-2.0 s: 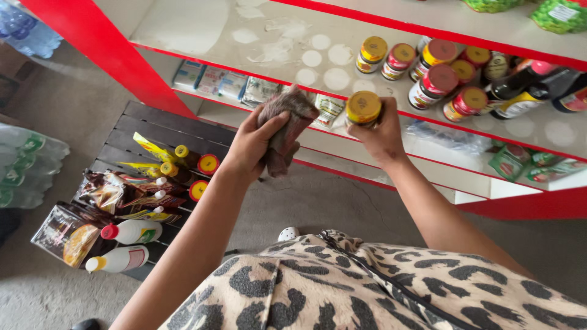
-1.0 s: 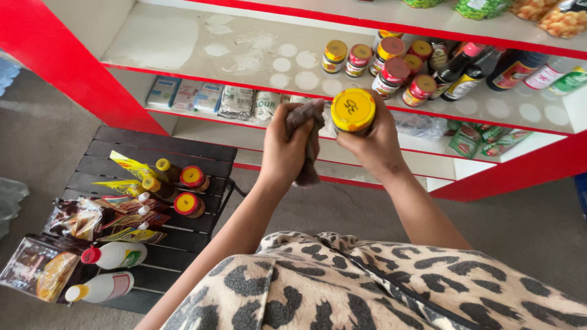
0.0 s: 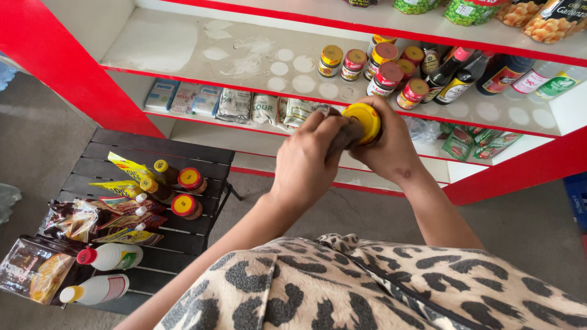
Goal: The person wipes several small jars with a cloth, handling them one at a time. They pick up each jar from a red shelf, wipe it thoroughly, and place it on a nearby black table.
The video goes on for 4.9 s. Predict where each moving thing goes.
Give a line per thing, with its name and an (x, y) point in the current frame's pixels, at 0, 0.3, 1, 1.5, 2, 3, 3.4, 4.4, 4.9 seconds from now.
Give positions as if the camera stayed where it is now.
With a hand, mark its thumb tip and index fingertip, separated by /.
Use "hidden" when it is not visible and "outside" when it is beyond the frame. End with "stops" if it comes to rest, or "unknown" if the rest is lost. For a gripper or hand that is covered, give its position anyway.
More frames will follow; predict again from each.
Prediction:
gray-pink cleaning cloth: (345, 136) (356, 125) (347, 119) (332, 115) (311, 155) (334, 110) (299, 144) (327, 107) (285, 126)
small dark jar with yellow lid: (363, 125) (364, 135) (362, 132) (353, 130) (356, 128) (338, 143) (343, 102) (351, 121) (350, 108)
left hand: (345, 138)/(346, 123) (352, 131)/(351, 114) (350, 125)/(341, 117) (337, 118)/(327, 110) (319, 147)/(318, 140) (333, 126)/(344, 93) (309, 128)/(310, 116) (343, 114)/(342, 92) (282, 108)/(289, 96)
right hand: (346, 149)/(354, 110) (340, 147)/(352, 116) (346, 146)/(352, 113) (342, 147)/(345, 113) (348, 143)/(349, 127) (336, 141)/(322, 135) (376, 95)/(330, 95) (375, 102)/(340, 99) (382, 98)/(334, 100)

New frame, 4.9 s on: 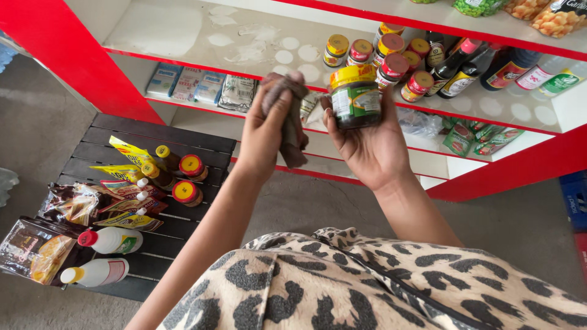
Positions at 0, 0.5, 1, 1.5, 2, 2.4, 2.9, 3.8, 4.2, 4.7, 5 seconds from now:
gray-pink cleaning cloth: (288, 115) (355, 87) (325, 115) (326, 149) (325, 150) (340, 120) (335, 159) (332, 101) (309, 154) (338, 119) (352, 113)
small dark jar with yellow lid: (355, 97) (355, 119) (353, 118) (349, 117) (364, 128) (351, 136) (367, 132) (356, 105) (336, 118) (353, 137) (357, 131)
left hand: (285, 95)/(293, 83) (360, 111)/(366, 87) (330, 99)/(332, 80) (322, 117)/(325, 131) (326, 144)/(328, 118) (340, 126)/(343, 104) (334, 162)/(348, 145) (325, 91)/(326, 73) (306, 98)/(330, 107) (344, 116)/(351, 111) (357, 101)/(358, 85)
right hand: (389, 87)/(339, 88) (371, 103)/(348, 90) (382, 103)/(334, 105) (373, 106)/(339, 110) (381, 119)/(362, 120) (363, 121)/(340, 121) (387, 114)/(366, 119) (370, 124)/(343, 118) (323, 147)/(338, 96) (339, 163)/(334, 132) (327, 159)/(328, 132)

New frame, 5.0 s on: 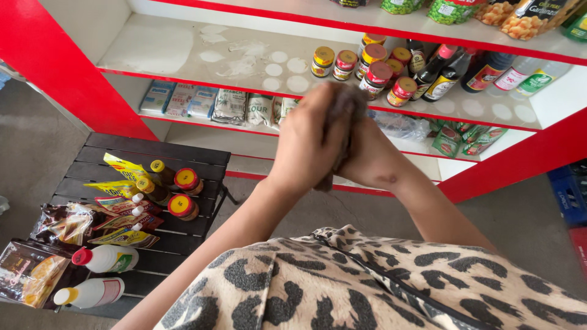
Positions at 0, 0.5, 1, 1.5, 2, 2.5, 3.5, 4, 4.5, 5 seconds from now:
gray-pink cleaning cloth: (343, 119) (329, 145) (355, 137) (341, 129) (335, 134) (310, 155) (288, 154) (264, 160) (255, 153) (280, 140)
small dark jar with yellow lid: (350, 138) (355, 127) (354, 135) (353, 142) (328, 159) (332, 136) (306, 154) (295, 157) (297, 132) (302, 125)
left hand: (347, 108)/(347, 93) (324, 110)/(328, 101) (357, 126)/(353, 118) (342, 107)/(337, 98) (349, 99)/(342, 94) (313, 110)/(334, 114) (302, 124)/(289, 127) (291, 134)/(306, 131) (257, 124)/(274, 112) (293, 141)/(280, 115)
right hand: (323, 166)/(322, 140) (338, 159)/(334, 130) (317, 191)/(322, 156) (328, 149)/(328, 135) (311, 168)/(314, 145) (323, 165)/(333, 113) (300, 167)/(307, 146) (304, 176)/(304, 140) (307, 154)/(307, 109) (315, 141)/(304, 110)

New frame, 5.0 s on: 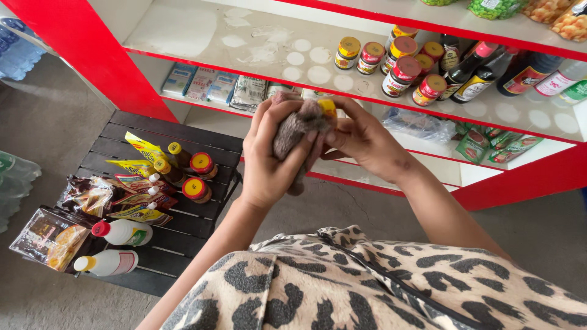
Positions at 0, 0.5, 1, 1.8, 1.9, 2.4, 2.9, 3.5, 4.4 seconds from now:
gray-pink cleaning cloth: (295, 133) (277, 130) (286, 128) (235, 168) (235, 176) (225, 222) (200, 238) (196, 232) (215, 178)
small dark jar with yellow lid: (319, 117) (307, 131) (318, 129) (272, 163) (269, 154) (234, 154) (193, 152) (188, 154) (195, 161)
left hand: (308, 135)/(297, 106) (290, 100)/(298, 102) (296, 110)/(296, 101) (263, 137)/(278, 122) (260, 166)/(273, 141) (224, 202)/(225, 194) (193, 220)/(192, 214) (185, 215)/(185, 211) (197, 153)/(218, 158)
right hand: (331, 136)/(322, 101) (311, 156)/(305, 106) (303, 156)/(312, 117) (290, 182)/(272, 135) (274, 179)/(269, 129) (224, 165)/(228, 143) (181, 162)/(184, 139) (182, 163)/(179, 141) (301, 90)/(311, 85)

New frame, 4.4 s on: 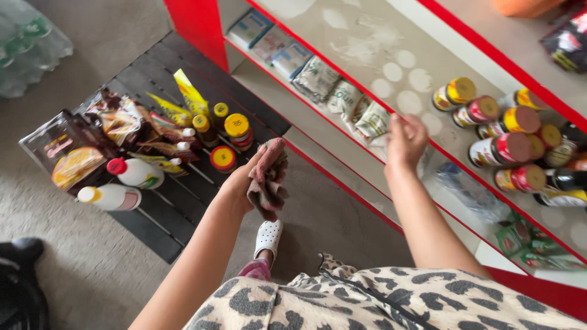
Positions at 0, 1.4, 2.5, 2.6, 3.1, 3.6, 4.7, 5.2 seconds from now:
gray-pink cleaning cloth: (268, 179) (345, 159) (391, 184) (398, 195) (476, 181) (396, 221) (409, 189) (429, 191)
small dark jar with yellow lid: (454, 93) (433, 132) (435, 193) (444, 187) (471, 185) (435, 200) (482, 189) (458, 167)
left hand: (261, 145)/(279, 158) (340, 131)/(360, 132) (447, 151)/(471, 170) (440, 152)/(466, 169) (481, 186)/(462, 153) (438, 164)/(478, 187) (447, 150)/(486, 145) (438, 179)/(424, 153)
right hand: (395, 120)/(406, 118) (461, 137)/(455, 129) (473, 235)/(489, 184) (481, 224)/(489, 175) (508, 194)/(471, 175) (516, 225)/(479, 182) outside/(519, 180) (522, 189)/(472, 162)

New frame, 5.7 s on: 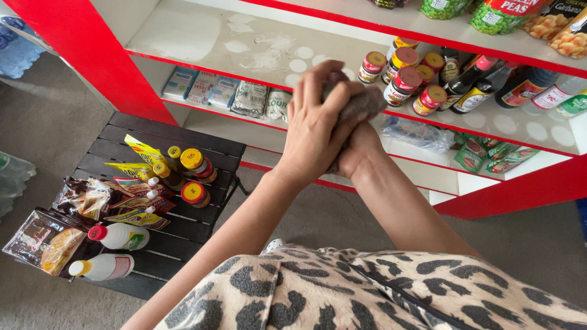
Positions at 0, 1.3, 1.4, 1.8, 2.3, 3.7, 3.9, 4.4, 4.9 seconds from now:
gray-pink cleaning cloth: (353, 105) (354, 111) (351, 103) (329, 116) (341, 142) (371, 132) (345, 144) (378, 121) (344, 109)
small dark jar with yellow lid: hidden (355, 134) (356, 127) (361, 115) (361, 152) hidden (384, 138) (370, 136) (358, 134)
left hand: (358, 114)/(358, 83) (364, 104)/(366, 86) (355, 90)/(359, 68) (326, 100)/(331, 76) (344, 141)/(360, 107) (380, 132)/(382, 97) (355, 147)/(377, 112) (396, 134)/(387, 87) (355, 96)/(358, 79)
right hand: (349, 85)/(313, 81) (330, 154)/(335, 128) (328, 148)/(339, 124) (328, 141)/(340, 103) (345, 171)/(340, 133) (356, 169)/(346, 127) (362, 173)/(351, 130) (357, 159)/(348, 122) (338, 169)/(336, 125)

